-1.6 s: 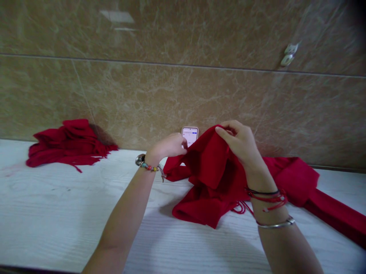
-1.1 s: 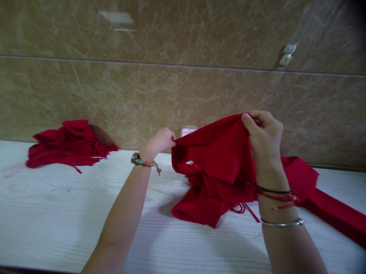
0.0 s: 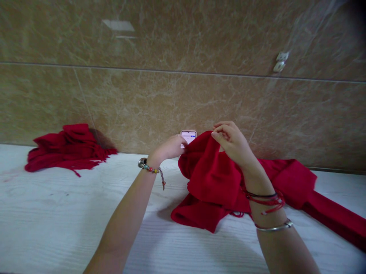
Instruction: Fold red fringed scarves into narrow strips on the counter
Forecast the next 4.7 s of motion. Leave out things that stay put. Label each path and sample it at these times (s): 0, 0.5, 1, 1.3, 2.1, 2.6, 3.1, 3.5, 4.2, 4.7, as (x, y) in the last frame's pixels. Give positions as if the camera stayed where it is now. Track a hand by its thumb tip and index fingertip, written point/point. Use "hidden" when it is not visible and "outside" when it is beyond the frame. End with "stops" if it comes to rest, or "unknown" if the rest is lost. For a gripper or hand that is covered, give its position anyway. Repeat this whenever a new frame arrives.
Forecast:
red fringed scarf: (213, 179) (217, 178) (219, 175) (217, 181) (210, 184) (210, 177) (206, 183) (204, 184) (210, 177) (209, 182)
left hand: (184, 150)/(188, 151) (199, 149)/(196, 146) (184, 141)/(184, 143) (179, 148)/(179, 150) (181, 149)/(181, 152) (176, 141)/(176, 145) (181, 143)/(181, 145) (191, 151)/(190, 152) (190, 143)/(184, 140) (188, 163)/(185, 161)
right hand: (212, 133)/(212, 136) (219, 134)/(219, 139) (230, 130)/(228, 134) (220, 143)/(222, 147) (212, 152)/(212, 155) (215, 139)/(213, 144) (208, 145)/(204, 145) (194, 150)/(192, 151) (219, 136)/(219, 141) (216, 147)/(218, 151)

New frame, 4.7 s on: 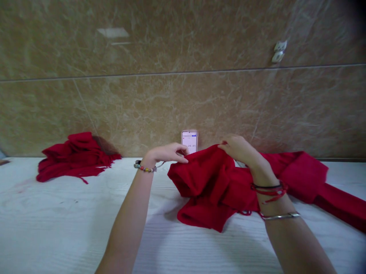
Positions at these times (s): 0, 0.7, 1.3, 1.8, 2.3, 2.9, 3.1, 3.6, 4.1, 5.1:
red fringed scarf: (213, 181) (214, 179) (217, 178) (210, 181) (208, 183) (207, 190) (207, 190) (208, 189) (210, 187) (213, 184)
left hand: (190, 163)/(187, 162) (188, 163)/(190, 157) (169, 154)/(172, 155) (182, 143)/(185, 145) (177, 148)/(180, 150) (187, 148)/(191, 151) (179, 151)/(185, 152) (191, 147)/(190, 148) (192, 156)/(194, 157) (198, 147)/(194, 147)
right hand: (219, 145)/(220, 150) (223, 135)/(222, 140) (230, 136)/(229, 141) (207, 151)/(202, 143) (208, 145)/(207, 145) (191, 152)/(188, 151) (192, 151)/(190, 153) (195, 145)/(194, 147) (203, 137)/(202, 140) (214, 132)/(213, 134)

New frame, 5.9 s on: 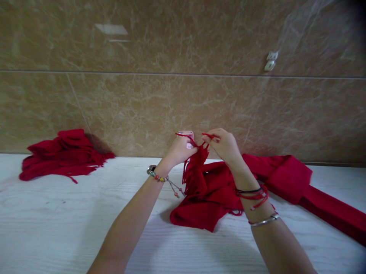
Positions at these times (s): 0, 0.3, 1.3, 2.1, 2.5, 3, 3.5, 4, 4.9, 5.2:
red fringed scarf: (207, 186) (206, 188) (203, 190) (208, 169) (213, 150) (199, 179) (198, 189) (200, 186) stops
left hand: (197, 148)/(198, 149) (187, 139)/(187, 141) (186, 153)/(188, 146) (119, 122)/(118, 125) (105, 123)/(106, 125) (153, 131)/(153, 133) (159, 129)/(159, 124) (160, 133)/(164, 127) (182, 131)/(180, 137) (177, 127)/(177, 136)
right hand: (202, 138)/(202, 139) (190, 147)/(189, 145) (190, 146)/(188, 148) (225, 154)/(231, 158) (242, 121)/(237, 127) (203, 149)/(202, 148) (168, 176)/(167, 148) (179, 156)/(180, 154) (192, 146)/(190, 138) (184, 148)/(180, 143)

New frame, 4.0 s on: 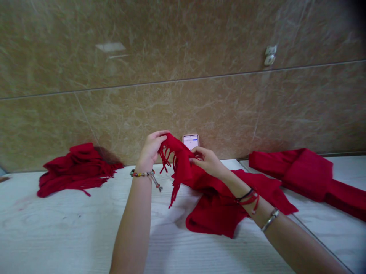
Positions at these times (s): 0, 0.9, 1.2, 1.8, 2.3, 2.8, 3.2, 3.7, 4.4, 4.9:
red fringed scarf: (213, 190) (215, 189) (213, 189) (214, 189) (212, 184) (213, 188) (212, 192) (205, 184) (200, 179) (200, 180)
left hand: (167, 139)/(170, 133) (189, 135)/(188, 141) (184, 132)/(184, 141) (183, 144)/(182, 150) (156, 161)/(158, 154) (195, 152)/(199, 150) (186, 142)/(187, 146) (170, 136)/(171, 140) (169, 127)/(168, 134) (173, 133)/(173, 137)
right hand: (188, 160)/(189, 159) (202, 150)/(198, 142) (193, 152)/(189, 147) (200, 142)/(198, 147) (225, 127)/(221, 130) (203, 142)/(202, 147) (190, 157)/(189, 155) (196, 152)/(196, 149) (212, 146)/(205, 148) (196, 154)/(192, 155)

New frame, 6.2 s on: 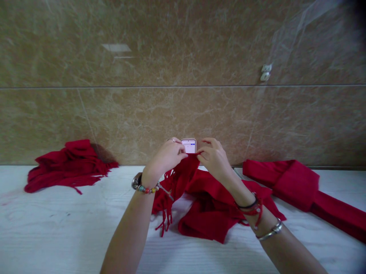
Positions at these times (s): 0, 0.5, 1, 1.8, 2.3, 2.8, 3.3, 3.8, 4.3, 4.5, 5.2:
red fringed scarf: (201, 189) (197, 184) (202, 189) (201, 191) (197, 184) (199, 191) (195, 181) (192, 173) (198, 189) (198, 187) (197, 190)
left hand: (187, 155)/(187, 158) (153, 145)/(153, 150) (188, 153)/(187, 156) (187, 155)/(193, 153) (165, 153)/(169, 151) (186, 149)/(190, 150) (149, 144)/(154, 145) (138, 139)/(144, 137) (192, 157)/(195, 157) (183, 146)/(187, 148) (189, 160)/(192, 159)
right hand: (199, 154)/(195, 155) (204, 155)/(198, 155) (202, 153)/(197, 155) (203, 154)/(197, 155) (201, 154)/(197, 157) (200, 155)/(195, 157) (205, 154)/(198, 154) (219, 145)/(210, 145) (204, 154)/(198, 155) (207, 153)/(201, 154) (210, 153)/(202, 155)

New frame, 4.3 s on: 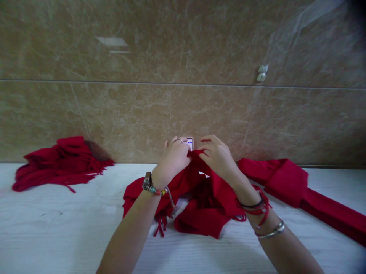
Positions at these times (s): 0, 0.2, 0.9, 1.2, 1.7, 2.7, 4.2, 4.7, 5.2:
red fringed scarf: (194, 186) (195, 184) (194, 188) (194, 188) (189, 183) (187, 182) (189, 184) (187, 187) (191, 191)
left hand: (189, 155)/(192, 155) (180, 144)/(184, 146) (186, 158)/(189, 157) (185, 152)/(191, 151) (150, 148)/(155, 147) unknown
right hand: (201, 152)/(195, 153) (204, 152)/(198, 153) (206, 151)/(199, 153) (204, 152)/(197, 153) (204, 154)/(198, 154) (203, 155)/(196, 156) (198, 154)/(194, 155) (192, 162)/(189, 161) (199, 156)/(192, 156)

